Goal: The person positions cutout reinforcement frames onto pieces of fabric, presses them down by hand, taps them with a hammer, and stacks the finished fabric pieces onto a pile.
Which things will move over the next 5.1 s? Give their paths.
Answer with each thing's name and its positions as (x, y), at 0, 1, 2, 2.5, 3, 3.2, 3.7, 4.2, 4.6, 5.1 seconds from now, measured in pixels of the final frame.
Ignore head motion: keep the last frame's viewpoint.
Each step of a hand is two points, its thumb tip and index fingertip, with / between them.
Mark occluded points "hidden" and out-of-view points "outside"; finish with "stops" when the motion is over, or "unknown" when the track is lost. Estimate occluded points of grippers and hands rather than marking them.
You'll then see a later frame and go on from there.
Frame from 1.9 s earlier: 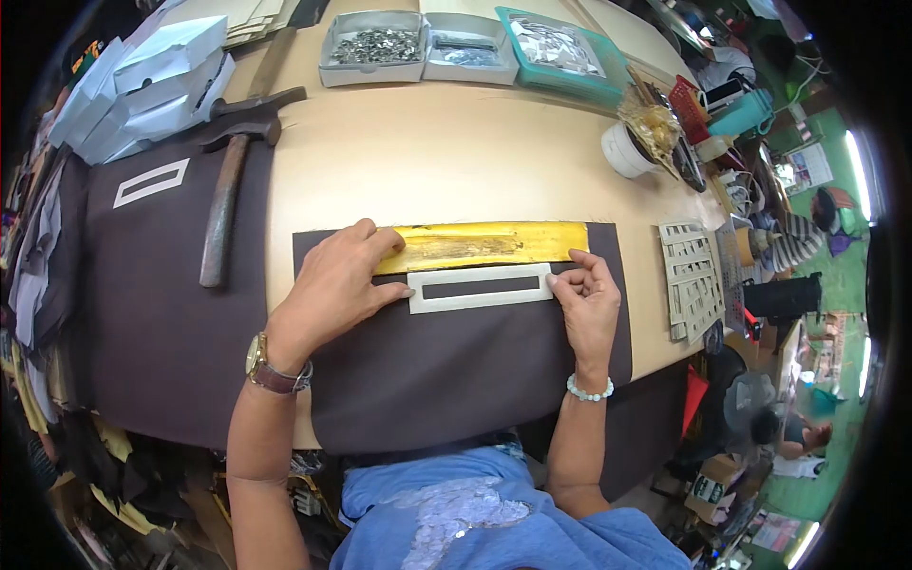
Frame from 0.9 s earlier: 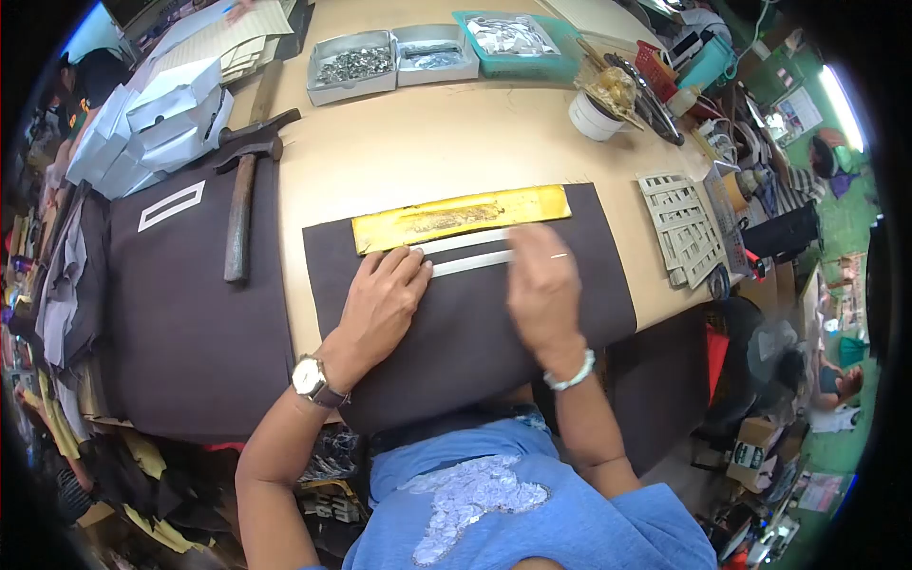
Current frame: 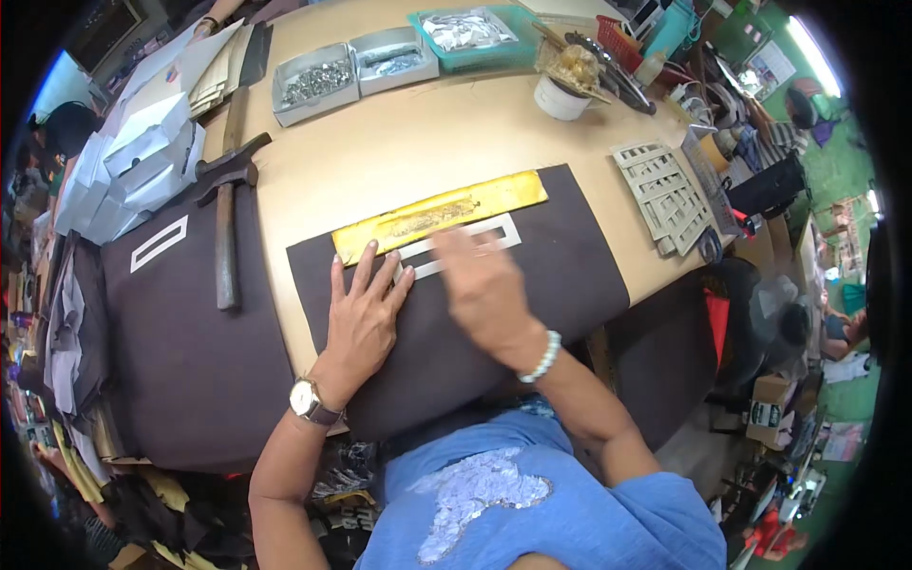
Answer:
yellow guide strip: (442, 215) (426, 205) (427, 123) stops
dark brown fabric piece: (445, 316) (445, 316) (237, 439) (222, 399) (214, 334) (218, 331) (218, 322) (179, 336) stops
white cutout frame: (456, 247) (456, 247) (153, 462) (128, 329) (153, 247) stops
claw hammer with dark handle: (225, 232) (225, 232) (225, 232) (225, 232) hidden hidden hidden hidden (227, 177) (261, 215)
left hand: (379, 307)/(408, 273) (349, 326)/(332, 291) (158, 547)/(120, 540) (107, 364)/(87, 367) (129, 263)/(108, 266) (137, 262)/(125, 271) (155, 233)/(133, 242) (189, 211)/(161, 215) stops
right hand: (454, 269)/(442, 232) (491, 213)/(485, 185) (338, 292)/(356, 285) (223, 292)/(215, 283) (223, 224)/(231, 191) (222, 226)/(229, 190) (227, 219)/(234, 194) (230, 208)/(233, 182) (227, 205)/(239, 158) (238, 187)/(253, 151)

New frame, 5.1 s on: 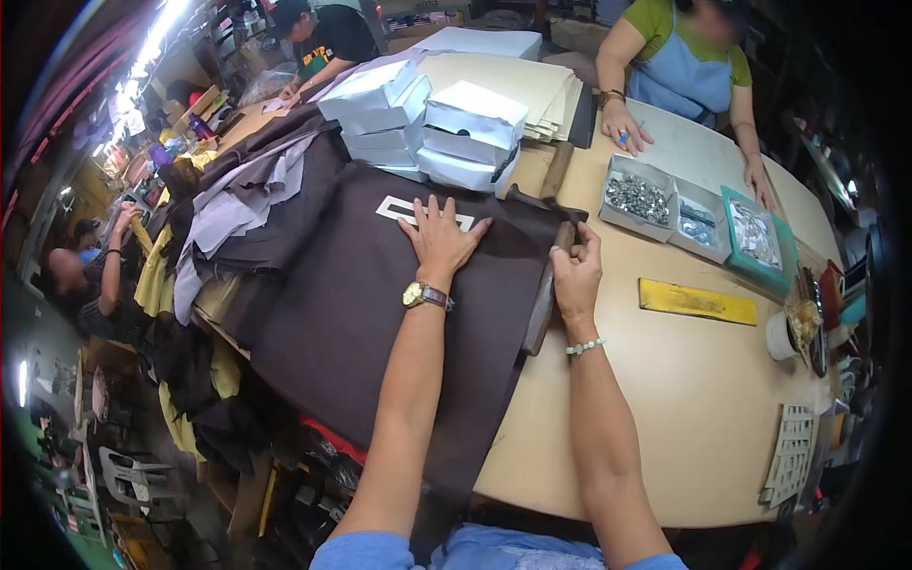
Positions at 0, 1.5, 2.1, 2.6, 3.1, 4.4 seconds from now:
claw hammer with dark handle: (549, 282) (511, 272) stops
dark brown fabric piece: hidden outside outside (753, 480) (642, 427) (631, 460)
left hand: (488, 224)/(448, 200) (455, 222)/(455, 196) (604, 417)/(623, 369) (669, 555)/(695, 491) (519, 425)/(491, 378) (636, 551)/(668, 505)
right hand: (553, 247)/(577, 225) (679, 523)/(716, 510) (707, 549)/(716, 549) (766, 500)/(761, 466) (698, 472)/(728, 451) (712, 412)/(727, 402)

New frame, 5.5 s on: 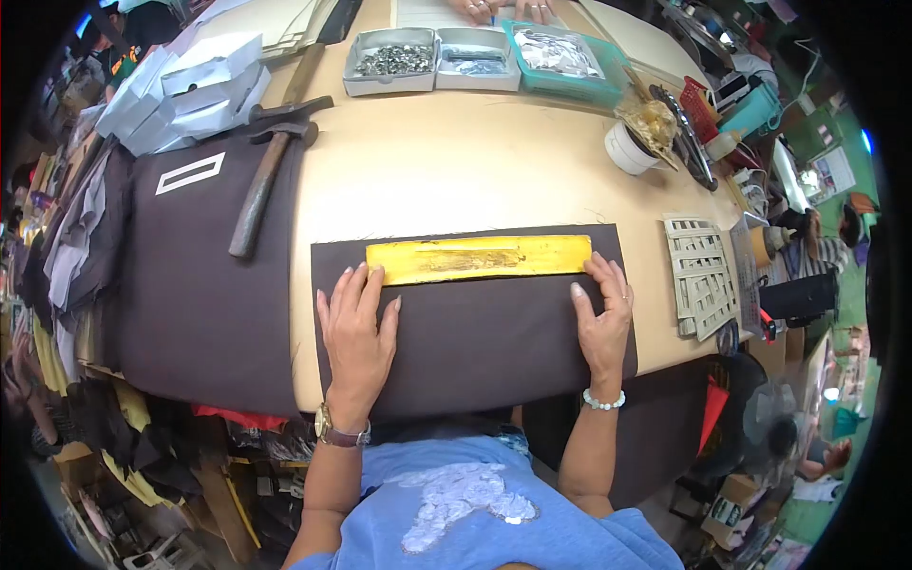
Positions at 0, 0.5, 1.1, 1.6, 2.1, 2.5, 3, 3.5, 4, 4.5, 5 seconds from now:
left hand: (390, 304)/(376, 270) (388, 307)/(375, 275) (390, 309)/(376, 273) (389, 309)/(379, 275) (391, 312)/(379, 274) (391, 312)/(379, 275) (390, 311)/(379, 275) (394, 307)/(381, 270) (419, 282)/(417, 254) (418, 279)/(409, 255) (484, 301)/(481, 251)
right hand: (577, 288)/(590, 265) (572, 289)/(580, 261) (564, 291)/(579, 258) (553, 291)/(581, 257) (550, 294)/(578, 259) (552, 294)/(576, 259) (551, 293)/(577, 259) (554, 280)/(579, 260) (666, 276)/(673, 269) (691, 275)/(700, 262) (509, 341)/(507, 314)

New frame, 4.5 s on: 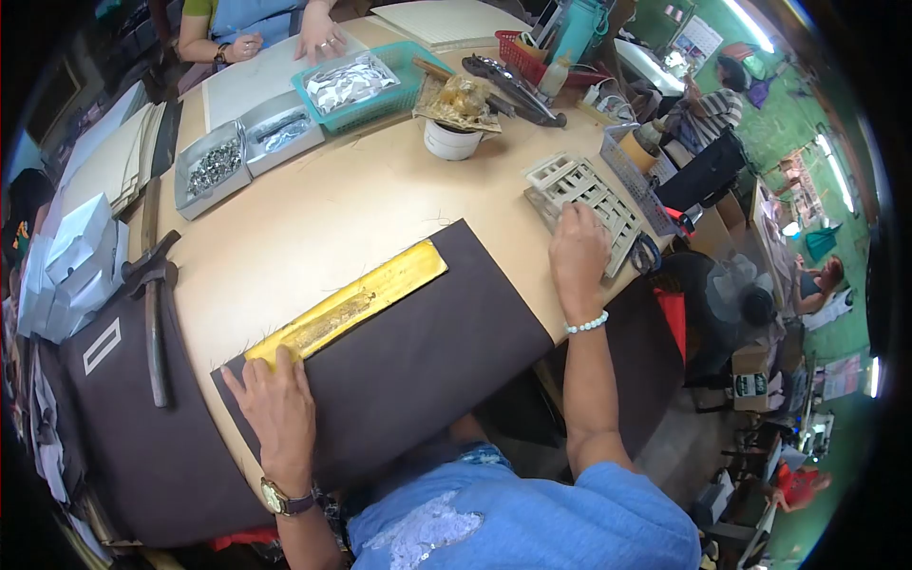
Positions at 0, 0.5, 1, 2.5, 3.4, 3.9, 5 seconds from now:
white cutout frame: hidden (327, 386) (347, 447) (353, 440) (287, 424) (371, 482) (364, 478)
white cutout frame: hidden (347, 321) (346, 361) (496, 258) (496, 258) (496, 258) (509, 245)
white cutout frame: hidden (329, 329) (307, 381) (324, 377) (496, 287) (472, 275) (504, 249)
white cutout frame: hidden (278, 340) (257, 372) (269, 384) (211, 402) (365, 394) (512, 240)
left hand: (297, 365)/(280, 348) (324, 374)/(319, 323) (302, 439)/(311, 377) (297, 426)/(310, 387) (210, 438)/(213, 403) (361, 443)/(372, 400) (358, 449)/(378, 418)
right hand: (563, 222)/(567, 205) (385, 389)/(364, 369) (355, 300)/(359, 263) (465, 326)/(462, 299) (564, 289)/(564, 265) (413, 343)/(409, 302) (524, 278)/(545, 242)

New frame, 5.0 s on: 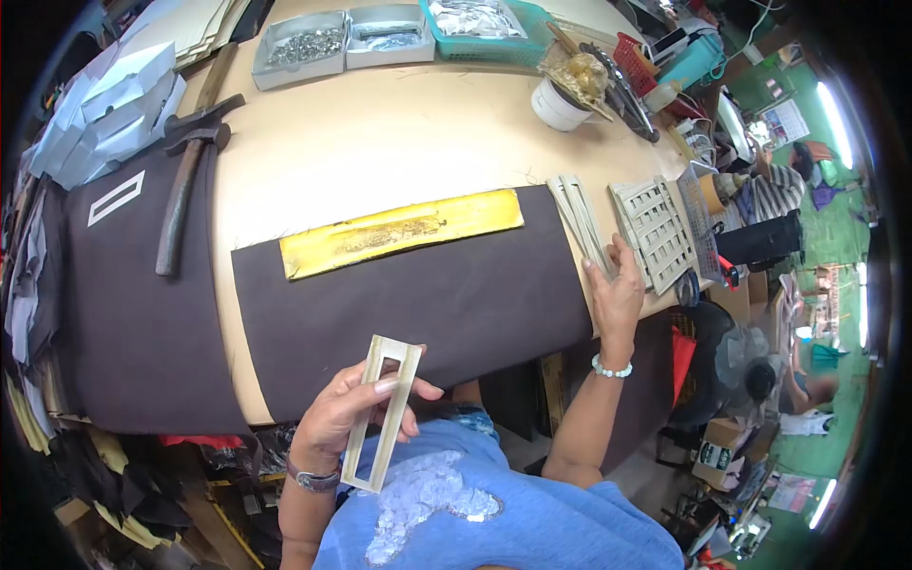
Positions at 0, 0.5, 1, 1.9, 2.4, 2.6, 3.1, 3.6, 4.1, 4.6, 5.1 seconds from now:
white cutout frame: (380, 413) (371, 409) (437, 343) (412, 273) stops
white cutout frame: (579, 228) (662, 220) hidden hidden hidden hidden hidden hidden hidden hidden hidden
white cutout frame: (581, 228) (663, 223) hidden hidden hidden hidden hidden hidden hidden hidden hidden
white cutout frame: (589, 224) (668, 220) hidden hidden hidden hidden hidden hidden hidden hidden hidden
left hand: (387, 379)/(411, 352) (360, 359)/(404, 344) (446, 371)/(440, 314) (325, 280)/(315, 216) (333, 290)/(316, 217) (335, 292)/(319, 216) (334, 294)/(318, 219) (330, 322)/(344, 294) (324, 321)/(345, 293) (322, 328)/(347, 294) (323, 346)/(319, 307)
right hand: (588, 263)/(617, 238) (651, 252)/(686, 238) (469, 324)/(470, 274) (485, 247)/(494, 216) (481, 245)/(496, 216) (484, 248)/(499, 219) (484, 248)/(497, 220) (438, 275)/(428, 248) (423, 291)/(410, 241) (391, 317)/(382, 264) (501, 293)/(499, 252)

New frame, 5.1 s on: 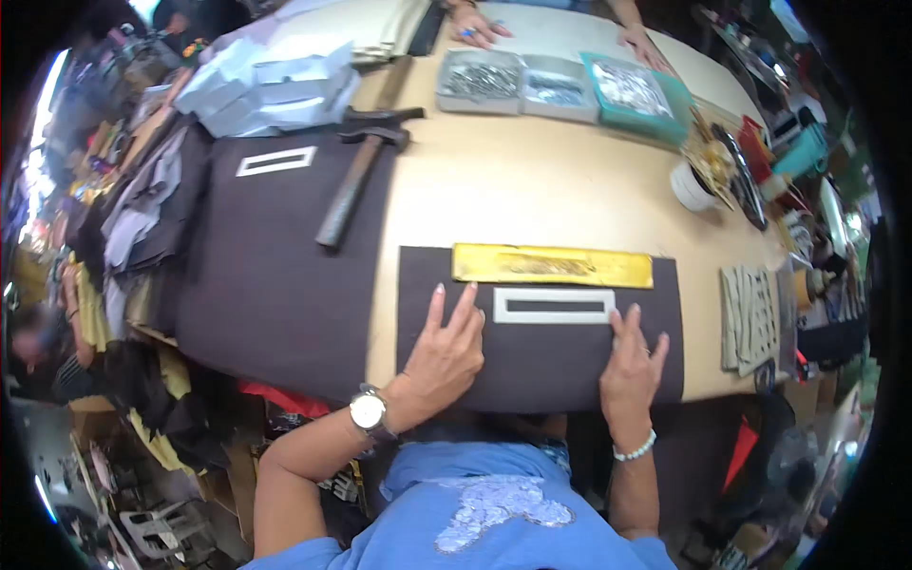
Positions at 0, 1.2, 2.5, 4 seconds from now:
claw hammer with dark handle: (352, 185) (352, 185) hidden (361, 161)
dark brown fabric piece: (539, 339) (445, 347) (289, 264) (282, 263)
white cutout frame: (554, 305) (457, 325) (273, 163) (273, 163)
left hand: (468, 350)/(474, 316) (316, 412)/(269, 382) unknown
right hand: (624, 343)/(630, 308) (631, 301)/(644, 304) (355, 185)/(371, 159) (354, 130)/(378, 99)

